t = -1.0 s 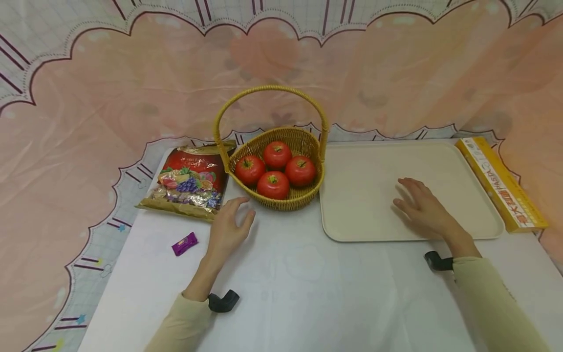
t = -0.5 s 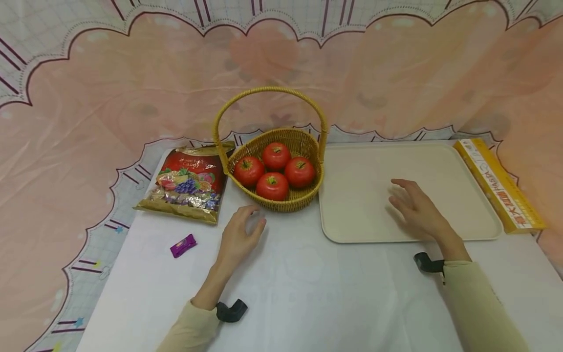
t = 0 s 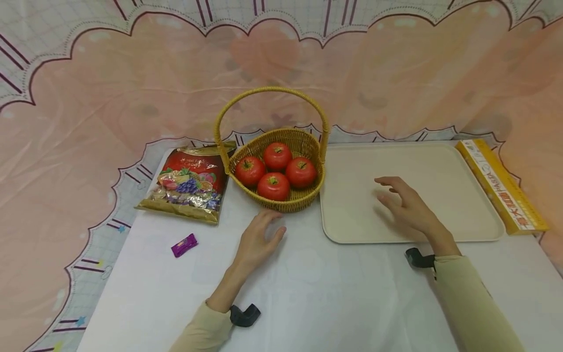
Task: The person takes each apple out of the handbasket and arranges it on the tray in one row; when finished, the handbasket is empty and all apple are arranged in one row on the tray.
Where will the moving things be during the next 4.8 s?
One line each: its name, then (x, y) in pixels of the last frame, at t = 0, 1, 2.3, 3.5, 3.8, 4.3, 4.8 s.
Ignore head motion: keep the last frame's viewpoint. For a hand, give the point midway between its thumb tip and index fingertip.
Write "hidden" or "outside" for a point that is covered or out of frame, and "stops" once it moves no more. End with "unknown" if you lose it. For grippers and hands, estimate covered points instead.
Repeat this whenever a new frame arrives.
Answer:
left hand: (277, 222) (325, 234) (327, 241) stops
right hand: (371, 189) (337, 180) (289, 177) (284, 178) (284, 176) (285, 176) (289, 174)

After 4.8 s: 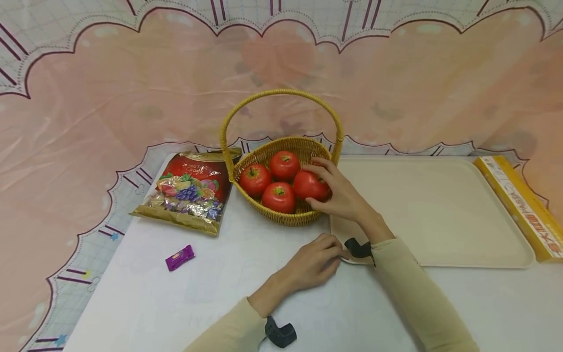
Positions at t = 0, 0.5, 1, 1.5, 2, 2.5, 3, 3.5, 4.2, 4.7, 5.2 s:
red apple: (311, 185) (321, 182) (331, 181) (340, 181) (348, 180) (355, 181) (356, 188) (362, 190) stops
right hand: (298, 185) (308, 183) (317, 181) (324, 180) (333, 178) (339, 179) (340, 186) (344, 191) (346, 192) (344, 187) (336, 186)

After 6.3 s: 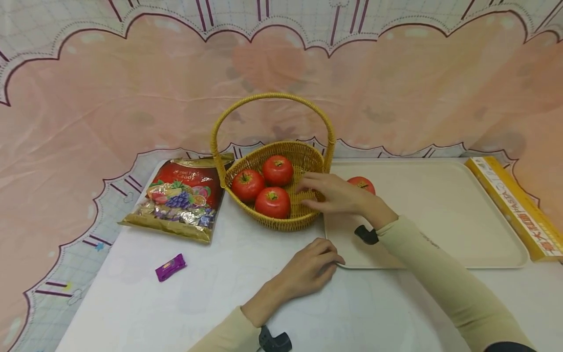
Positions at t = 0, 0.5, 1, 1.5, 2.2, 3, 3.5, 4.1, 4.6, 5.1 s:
red apple: (273, 203) (273, 203) (273, 203) (273, 203) (271, 203) (274, 202) (278, 201) (285, 198) (292, 196) (296, 194)
right hand: (293, 199) (282, 200) (273, 203) (264, 204) (258, 207) (261, 206) (264, 203) (271, 198) (277, 198) (280, 196)

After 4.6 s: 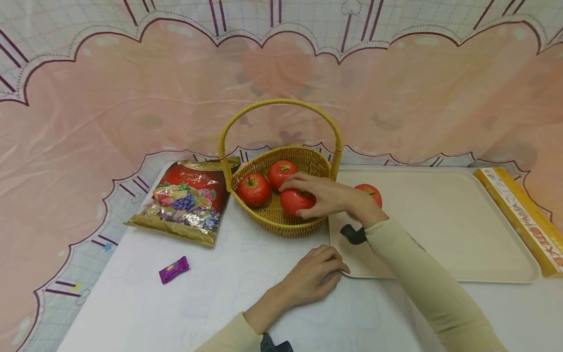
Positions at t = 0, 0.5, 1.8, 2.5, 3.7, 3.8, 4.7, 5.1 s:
red apple: (298, 201) (303, 200) (315, 197) (328, 192) (351, 190) (352, 190) (370, 187) (379, 186)
right hand: (283, 203) (286, 201) (301, 198) (314, 192) (335, 190) (336, 190) (356, 185) (364, 183)

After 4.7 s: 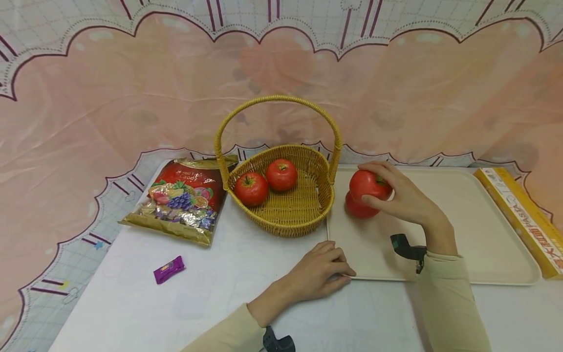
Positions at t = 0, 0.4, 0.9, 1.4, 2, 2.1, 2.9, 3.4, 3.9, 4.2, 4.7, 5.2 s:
red apple: (369, 187) (379, 186) (388, 186) (396, 188) (399, 195) stops
right hand: (355, 184) (363, 183) (372, 182) (381, 182) (383, 189) (383, 191) (379, 193) (373, 185) (360, 185) (351, 183) (325, 187) (304, 189)

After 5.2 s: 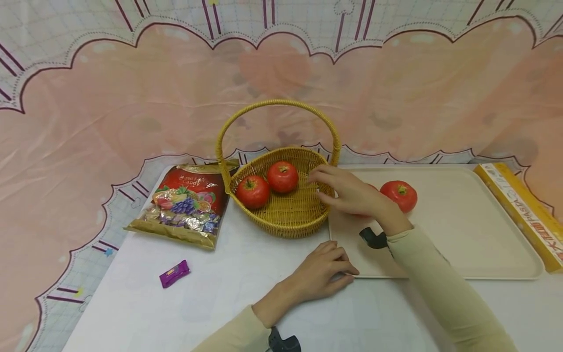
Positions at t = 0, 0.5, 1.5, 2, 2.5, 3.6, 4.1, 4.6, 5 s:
right hand: (305, 190) (292, 182) (273, 172) (270, 171) (265, 175) (268, 178) stops

